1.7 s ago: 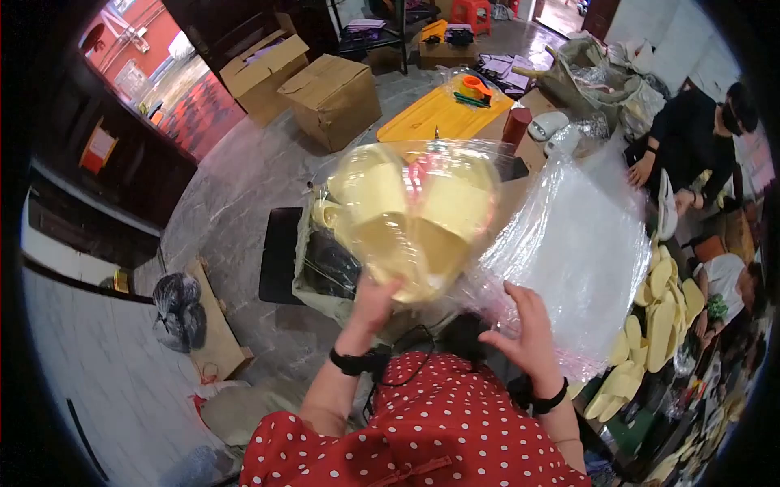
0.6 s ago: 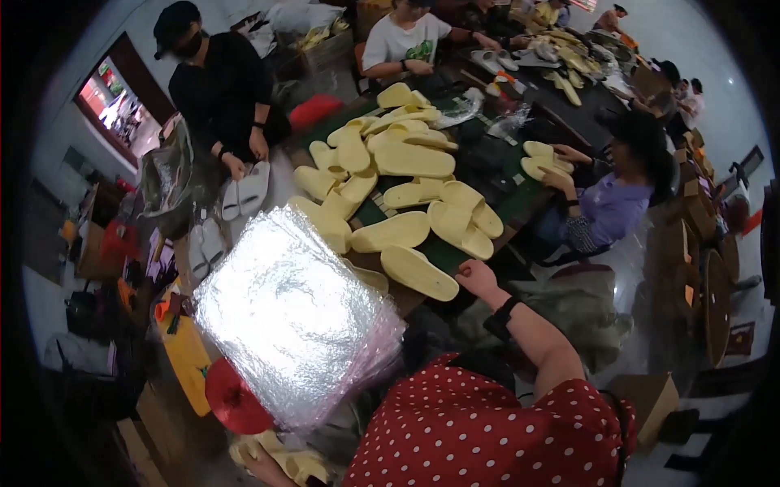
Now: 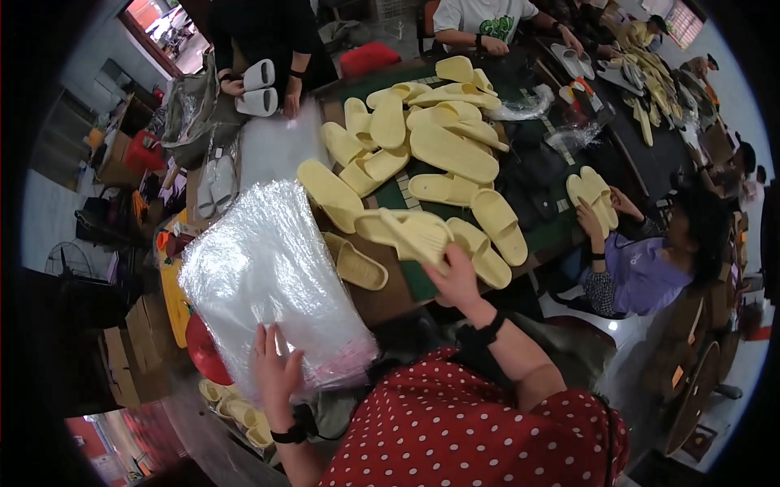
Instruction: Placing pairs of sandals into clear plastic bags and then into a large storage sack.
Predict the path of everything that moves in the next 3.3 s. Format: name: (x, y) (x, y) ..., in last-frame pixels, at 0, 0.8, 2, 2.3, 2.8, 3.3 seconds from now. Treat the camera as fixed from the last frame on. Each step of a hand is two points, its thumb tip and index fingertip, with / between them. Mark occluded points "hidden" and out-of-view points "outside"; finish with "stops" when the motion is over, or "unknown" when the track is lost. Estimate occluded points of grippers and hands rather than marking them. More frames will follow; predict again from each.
yellow sandal: (416, 241) (402, 247) (388, 236) (389, 249) (359, 250) (390, 239)
yellow sandal: (388, 225) (388, 225) (349, 216) (356, 219) (368, 238) (368, 238)
right hand: (427, 266)/(442, 258) (402, 277)/(405, 251) (392, 265)/(398, 246) (390, 233)/(416, 217) (373, 293)/(366, 284) (404, 277)/(408, 256)

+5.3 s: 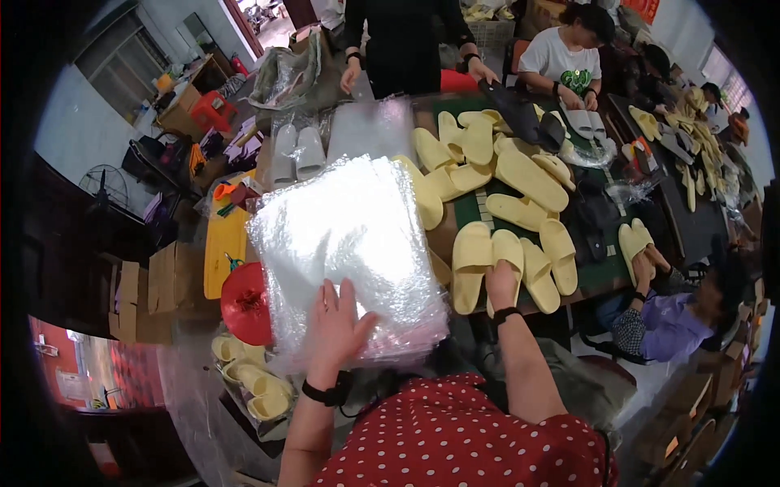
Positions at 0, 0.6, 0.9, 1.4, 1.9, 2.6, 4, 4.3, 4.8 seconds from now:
yellow sandal: (470, 265) (325, 300) (334, 303) (427, 277) (489, 346) (423, 391) (297, 283) (287, 281) (287, 281)
yellow sandal: (507, 261) (326, 351) (353, 333) (476, 307) (495, 343) (445, 386) (333, 274) (325, 280) (325, 280)
clear plastic bag: hidden hidden hidden hidden (345, 255) (338, 261) (327, 285) (332, 274) (341, 271)
left hand: (373, 317)/(343, 282) (363, 343)/(359, 311) (366, 348)/(358, 311) (370, 352)/(348, 297) (373, 330)/(361, 291) (341, 308)/(356, 301) (357, 378)/(380, 361) (325, 371)/(329, 344) (318, 333)/(313, 339)
right hand: (490, 266)/(497, 269) (360, 294)/(370, 288) (353, 291)/(365, 274) (455, 264)/(462, 260) (516, 340)/(521, 326) (490, 369)/(493, 345) (348, 264)/(352, 255) (364, 306)/(369, 289) (435, 293)/(440, 296)

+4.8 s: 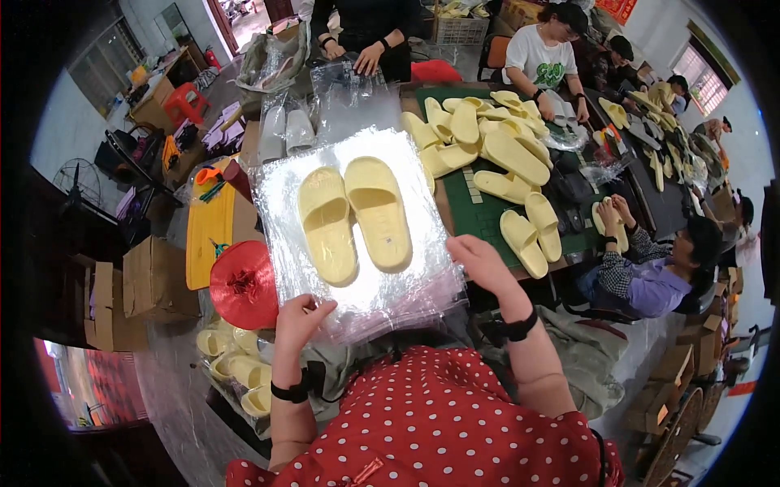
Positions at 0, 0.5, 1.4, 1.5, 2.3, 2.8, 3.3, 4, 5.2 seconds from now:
yellow sandal: (327, 225) (329, 217) (332, 216) (335, 218) (301, 231) (189, 429) (252, 370) (248, 363) (248, 363)
yellow sandal: (378, 213) (389, 195) (386, 200) (386, 201) (376, 194) (189, 402) (274, 361) hidden (276, 359)
clear plastic bag: (356, 231) (355, 209) (354, 209) (356, 210) (333, 210) (190, 415) (262, 365) stops
pair of yellow sandals: (534, 235) (534, 235) (534, 235) (534, 235) (534, 235) (534, 235) (534, 235) (530, 230) (511, 246)
left hand: (329, 302)/(321, 310) (294, 289)/(297, 281) (325, 259)/(308, 249) (341, 259)/(327, 249) (330, 299)/(325, 269) (227, 424)/(216, 422) (289, 383)/(290, 386) (351, 287)/(338, 253) (367, 270)/(342, 242)
right hand: (449, 247)/(452, 252) (453, 218)/(451, 212) (400, 260)/(410, 241) (398, 260)/(408, 240) (373, 275)/(382, 251) (407, 255)/(411, 228) (402, 256)/(406, 232) (527, 254)/(543, 243) (513, 245)/(517, 250)

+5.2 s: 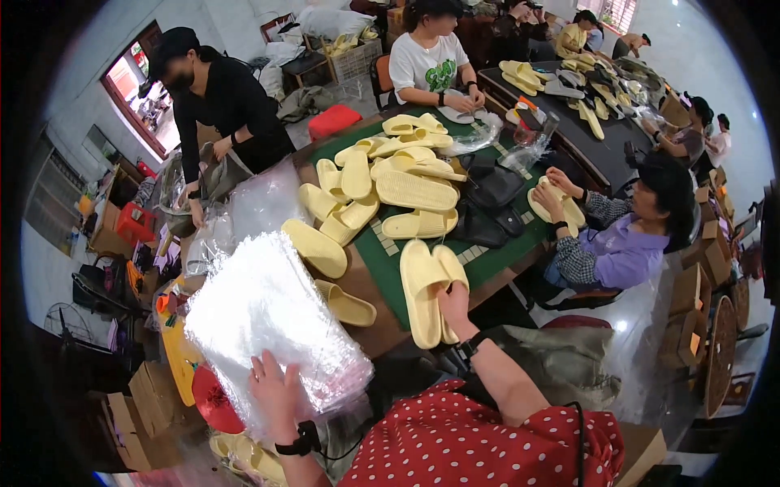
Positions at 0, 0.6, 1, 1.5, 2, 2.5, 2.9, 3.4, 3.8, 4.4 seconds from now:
pair of yellow sandals: (434, 290) (301, 351) (416, 303) (428, 343) (354, 392) (299, 349) (260, 328) (265, 334) stops
clear plastic bag: hidden hidden (268, 341) (267, 340) (256, 334) (247, 356) (243, 353) (262, 342) stops
left hand: (292, 371)/(265, 353) (317, 397)/(292, 372) (316, 403)/(278, 365) (306, 388)/(294, 363) (277, 378)/(278, 361) (287, 404)/(291, 386) (279, 419)/(255, 394) (265, 416)/(243, 394) (266, 424)/(257, 406) (281, 433)/(278, 421)
right hand: (436, 287)/(444, 289) (294, 354)/(301, 347) (418, 302)/(430, 302) (434, 353)/(432, 333) (354, 406)/(360, 392) (294, 366)/(293, 357) (274, 379)/(268, 354) (332, 345)/(336, 319) (358, 353)/(336, 346) (344, 376)/(341, 368)

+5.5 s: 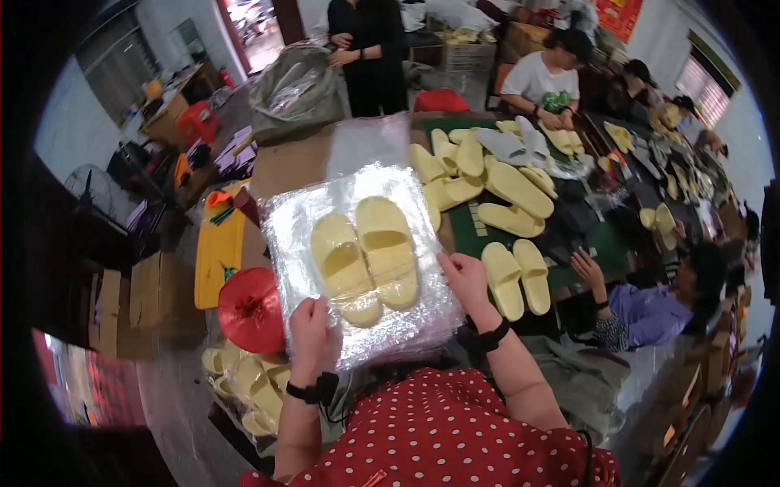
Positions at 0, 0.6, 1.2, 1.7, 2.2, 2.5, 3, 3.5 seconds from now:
pair of yellow sandals: (366, 259) (366, 254) (360, 250) (285, 297) (266, 385) (247, 390) (255, 389) (255, 389)
clear plastic bag: (362, 259) (361, 252) (358, 250) (286, 297) (266, 385) (247, 390) (255, 389) (255, 389)
left hand: (324, 299)/(323, 313) (323, 299)/(310, 293) (346, 292)/(349, 275) (295, 356)/(285, 338) (265, 413)/(268, 412) (266, 395)/(272, 395) (276, 347)/(252, 334) (377, 324)/(358, 294)
right hand: (443, 257)/(448, 271) (388, 287)/(400, 262) (407, 274)/(437, 242) (352, 333)/(347, 291) (376, 301)/(375, 290) (372, 306)/(372, 295) (502, 280)/(508, 273) (503, 280)/(516, 277)

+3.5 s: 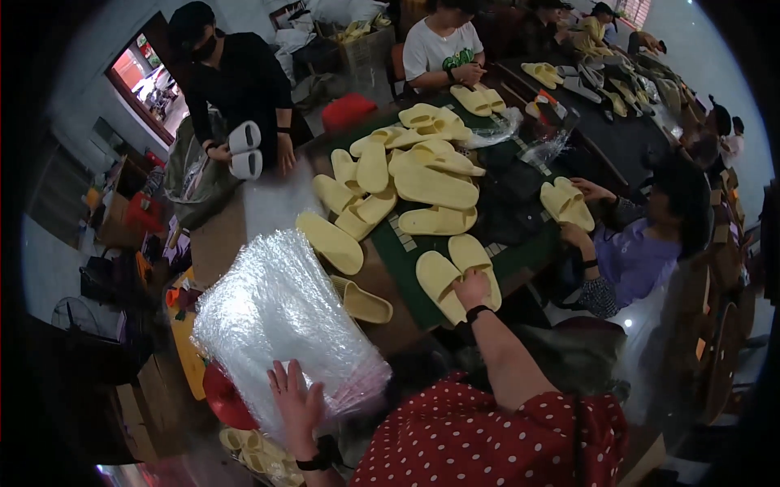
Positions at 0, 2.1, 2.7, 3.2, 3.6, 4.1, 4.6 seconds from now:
pair of yellow sandals: (457, 278) (451, 346) (446, 364) (381, 397) (362, 385) (275, 316) (278, 329)
clear plastic bag: (290, 326) (290, 326) (294, 324) (285, 327) (293, 340) (280, 339) (284, 332)
left hand: (322, 386)/(295, 364) (346, 412)/(323, 375) (328, 393)/(317, 372) (296, 382)/(299, 363) (323, 401)/(322, 378) (305, 420)/(302, 400) (279, 418)/(262, 399)
right hand: (454, 282)/(468, 274) (450, 352)/(450, 340) (447, 377)/(446, 359) (387, 414)/(390, 402) (357, 395)/(366, 388) (268, 336)/(280, 319) (376, 364)/(357, 359)

